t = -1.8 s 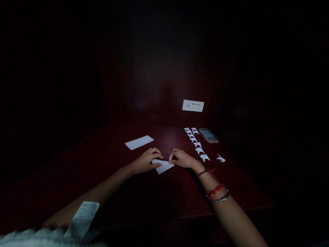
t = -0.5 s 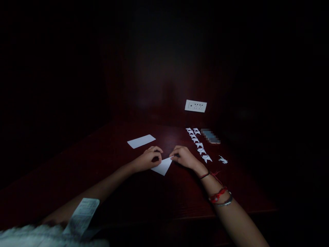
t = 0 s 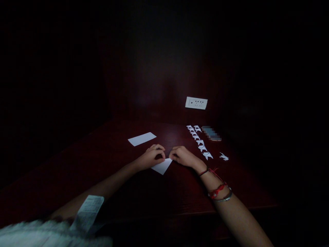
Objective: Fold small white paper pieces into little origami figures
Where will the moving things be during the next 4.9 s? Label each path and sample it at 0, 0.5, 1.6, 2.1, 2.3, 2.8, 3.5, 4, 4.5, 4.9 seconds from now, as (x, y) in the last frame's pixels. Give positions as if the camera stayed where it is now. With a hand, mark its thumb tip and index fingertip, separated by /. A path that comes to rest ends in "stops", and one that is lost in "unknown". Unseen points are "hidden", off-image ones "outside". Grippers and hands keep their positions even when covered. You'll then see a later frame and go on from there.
left hand: (164, 161)/(165, 160) (163, 161)/(164, 162) (162, 162)/(167, 164) (155, 161)/(157, 163) (158, 156)/(164, 155) (162, 163)/(166, 163) stops
right hand: (172, 157)/(170, 161) (172, 160)/(169, 162) (176, 162)/(171, 164) (176, 162)/(171, 163) (176, 161)/(170, 163) (172, 162)/(166, 162) (176, 162)/(170, 163) (174, 162)/(167, 162) (179, 160)/(174, 162) (173, 163)/(167, 161)

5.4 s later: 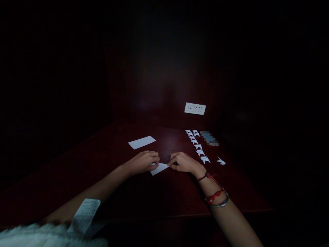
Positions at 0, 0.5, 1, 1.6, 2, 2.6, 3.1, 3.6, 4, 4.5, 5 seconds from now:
white paper triangle: (158, 168) (158, 168) (159, 167) (159, 164) (160, 161) (160, 160) (160, 159) (163, 153) stops
left hand: (159, 165)/(157, 165) (159, 166)/(161, 166) (158, 165)/(156, 164) (159, 162)/(163, 159) (156, 160)/(162, 161) (157, 162)/(165, 163) (159, 164)/(164, 163) (163, 152)/(163, 153) stops
right hand: (172, 166)/(167, 166) (170, 166)/(165, 166) (176, 164)/(173, 165) (171, 161)/(168, 164) (169, 165)/(167, 160) (172, 165)/(166, 166) (168, 164)/(166, 166) (168, 153)/(166, 154) (167, 154)/(165, 155) stops

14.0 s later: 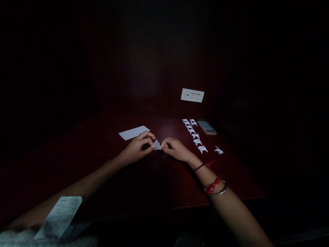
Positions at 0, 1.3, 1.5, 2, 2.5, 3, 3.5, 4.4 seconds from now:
white paper triangle: (157, 145) (157, 158) (156, 158) (155, 161) (155, 161) (155, 161) (157, 159) (157, 159)
thin white paper strip: hidden (159, 145) (158, 146) (156, 146) (156, 146) (156, 146) (172, 139) hidden
left hand: (155, 147)/(154, 149) (154, 165)/(157, 160) (154, 149)/(156, 150) (152, 153)/(154, 145) (152, 154)/(153, 142) (152, 154)/(154, 141) (156, 145)/(157, 138) (179, 140)/(179, 135)
right hand: (164, 149)/(163, 150) (165, 154)/(166, 155) (164, 152)/(164, 152) (157, 155)/(158, 156) (157, 160)/(156, 157) (156, 146)/(157, 145) (173, 138)/(173, 140) (208, 140)/(206, 141)

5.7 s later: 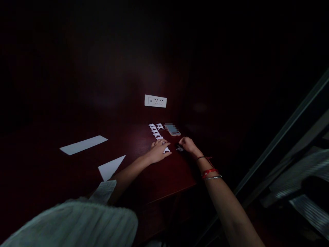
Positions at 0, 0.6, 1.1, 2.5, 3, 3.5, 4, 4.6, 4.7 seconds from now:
white paper triangle: (110, 168) (110, 168) (110, 168) (117, 153) (120, 160) (121, 160) (120, 160) (116, 161) (116, 161)
left hand: (171, 153)/(171, 145) (162, 151)/(162, 145) (145, 148)/(146, 141) (113, 156)/(115, 156) (112, 161)/(118, 159) (114, 163)/(119, 161) (115, 162)/(122, 159) stops
right hand: (182, 144)/(180, 144) (179, 144)/(180, 146) (174, 140)/(175, 141) (131, 150)/(127, 152) (134, 151)/(128, 151) (130, 153)/(129, 148) (127, 154)/(127, 153) (126, 161)/(123, 163) (125, 161)/(123, 163)

